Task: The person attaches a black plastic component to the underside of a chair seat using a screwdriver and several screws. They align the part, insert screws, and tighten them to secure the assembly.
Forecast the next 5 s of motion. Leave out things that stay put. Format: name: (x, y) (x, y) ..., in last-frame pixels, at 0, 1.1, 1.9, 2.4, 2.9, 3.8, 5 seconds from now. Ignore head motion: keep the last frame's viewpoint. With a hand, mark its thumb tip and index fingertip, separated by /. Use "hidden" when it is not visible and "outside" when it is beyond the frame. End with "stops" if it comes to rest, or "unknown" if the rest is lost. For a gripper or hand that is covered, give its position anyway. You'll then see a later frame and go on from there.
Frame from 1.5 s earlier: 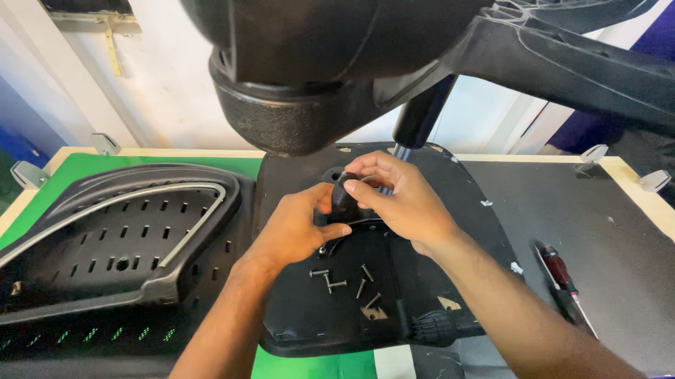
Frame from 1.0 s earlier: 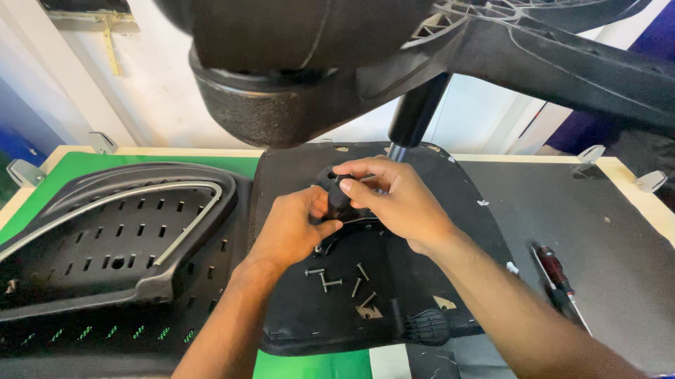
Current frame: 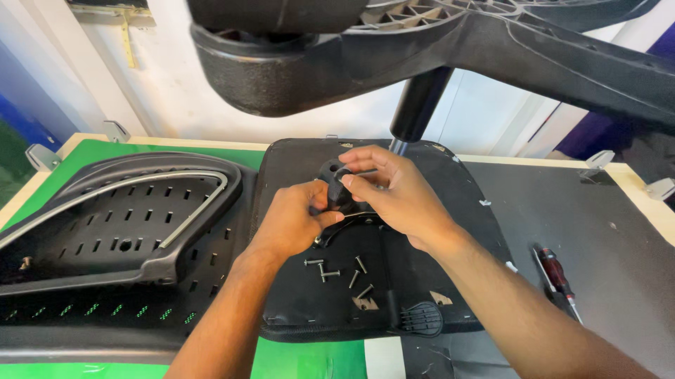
black-handled screwdriver: (336, 196) (340, 198) (341, 191) (340, 194) (337, 197) (331, 200) (321, 204)
right hand: (346, 181)/(342, 164) (346, 185)/(345, 172) (349, 175)/(346, 161) (346, 178)/(339, 165) (342, 182)/(332, 161) (337, 191)/(330, 170) (327, 188)/(318, 181)

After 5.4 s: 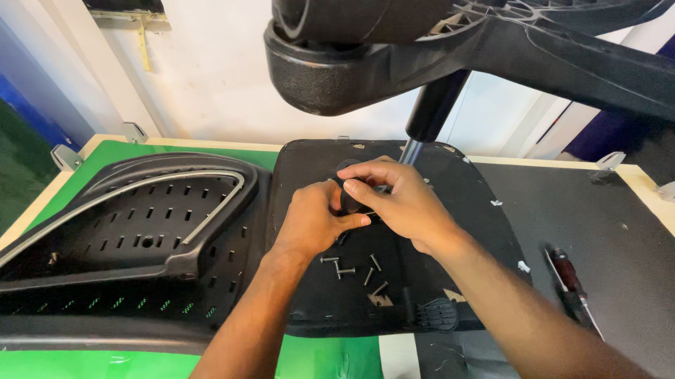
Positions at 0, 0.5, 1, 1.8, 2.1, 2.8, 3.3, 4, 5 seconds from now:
left hand: (365, 224)/(332, 212) (353, 217)/(338, 202) (356, 219)/(334, 206) (361, 221)/(332, 210) (355, 217)/(342, 202) (356, 215)/(343, 197) (360, 220)/(350, 193) (355, 218)/(338, 206) (354, 235)/(331, 208)
right hand: (346, 187)/(340, 177) (350, 183)/(348, 173) (352, 178)/(348, 165) (348, 186)/(348, 175) (356, 179)/(345, 167) (366, 175)/(356, 163) (357, 185)/(346, 168) (356, 185)/(347, 163) (350, 193)/(340, 173)

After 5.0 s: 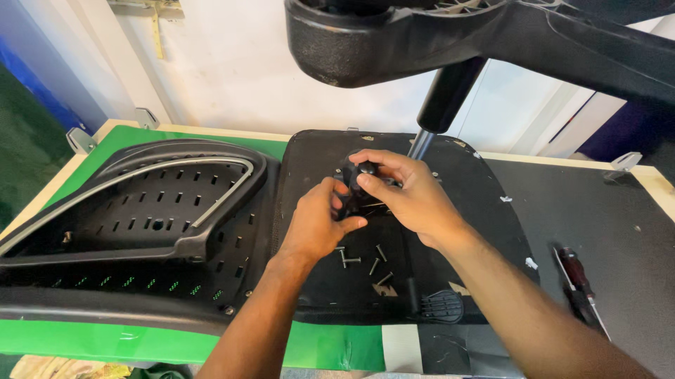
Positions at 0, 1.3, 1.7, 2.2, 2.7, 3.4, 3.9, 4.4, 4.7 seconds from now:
black-handled screwdriver: (356, 189) (432, 195) (434, 229) (428, 244) (425, 252) (468, 242) (459, 260) (447, 259) (429, 253)
left hand: (361, 225)/(340, 197) (362, 234)/(358, 228) (373, 261)/(370, 248) (376, 304)/(359, 264) (389, 285)/(379, 267) (396, 284)/(392, 270) (396, 290)/(394, 279) stops
right hand: (361, 181)/(351, 161) (473, 166)/(469, 148) (484, 217)/(480, 217) (475, 257)/(470, 256) (473, 261)/(455, 252) (533, 218)/(517, 222) (486, 227)/(482, 224) (458, 245)/(460, 222) (429, 249)/(415, 216)

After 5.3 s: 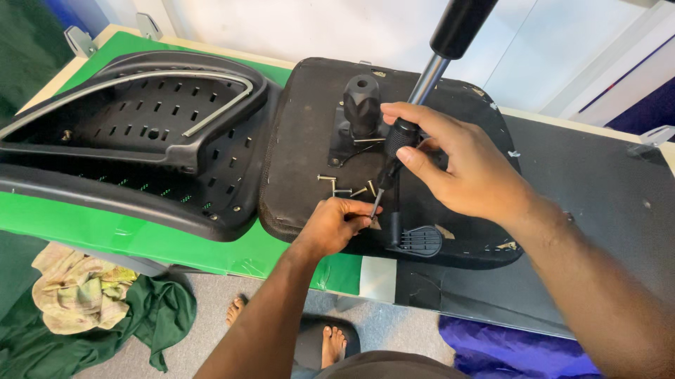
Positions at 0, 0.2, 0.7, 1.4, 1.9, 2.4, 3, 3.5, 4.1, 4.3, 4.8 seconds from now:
black-handled screwdriver: (393, 160) (390, 157) (402, 166) (409, 168) (410, 167) (408, 166) (405, 162) (407, 159) (412, 162) (412, 162) (406, 155)
left hand: (369, 221)/(378, 211) (368, 222)/(378, 211) (369, 223)/(380, 215) (372, 226)/(380, 215) (380, 210)/(385, 178) (410, 193)/(398, 159) (414, 191)/(390, 169) (405, 189)/(397, 173) (407, 184)/(408, 166) (409, 186)/(405, 155) (401, 183)/(397, 170)
right hand: (399, 154)/(386, 106) (395, 151)/(387, 110) (385, 153)/(411, 128) (433, 152)/(413, 115) (406, 161)/(428, 126) (408, 161)/(418, 124) (404, 150)/(420, 134) (413, 147)/(409, 122) (422, 149)/(423, 113) (415, 145)/(422, 125) (418, 148)/(415, 112)

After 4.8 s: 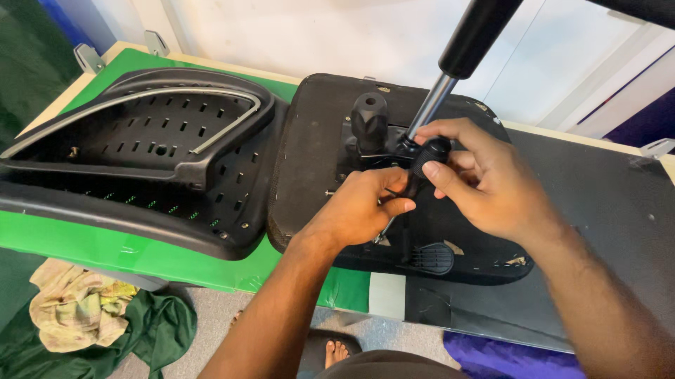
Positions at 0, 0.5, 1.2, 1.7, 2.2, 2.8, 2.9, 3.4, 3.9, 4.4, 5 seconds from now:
black-handled screwdriver: (419, 177) (427, 182) (426, 183) (417, 184) (415, 182) (419, 188) (419, 190) (429, 194) (425, 195) (424, 193) (423, 187)
left hand: (413, 204)/(409, 191) (424, 216)/(410, 192) (427, 211)/(407, 188) (427, 215)/(417, 184) (414, 211)/(403, 196) (422, 217)/(401, 198) (418, 217)/(404, 198) (429, 216)/(405, 197) (439, 223)/(419, 188) (427, 213)/(414, 191) (430, 210)/(412, 187)
right hand: (431, 171)/(427, 135) (423, 176)/(439, 146) (422, 176)/(434, 149) (427, 176)/(434, 141) (439, 173)/(438, 133) (428, 181)/(439, 149) (439, 180)/(438, 142) (427, 174)/(445, 156) (429, 180)/(444, 157) (436, 185)/(430, 156) (428, 184)/(432, 148)

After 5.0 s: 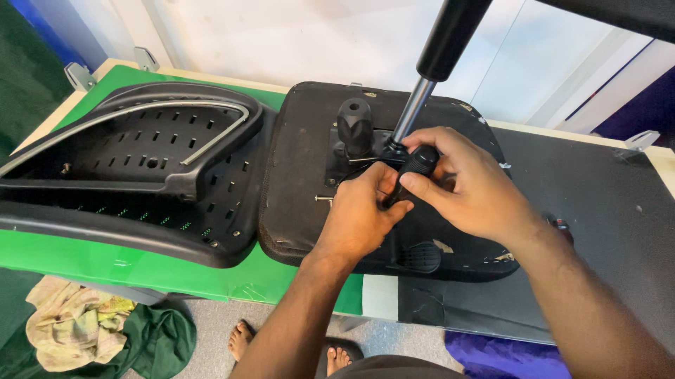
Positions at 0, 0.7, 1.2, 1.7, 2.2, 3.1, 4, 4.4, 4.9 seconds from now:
right hand: (406, 180)/(408, 145) (398, 175)/(406, 149) (404, 178)/(406, 146) (413, 181)/(406, 154) (398, 186)/(408, 158) (407, 184)/(402, 156) (408, 182)/(411, 156) (411, 184)/(419, 148) (403, 184)/(418, 156)

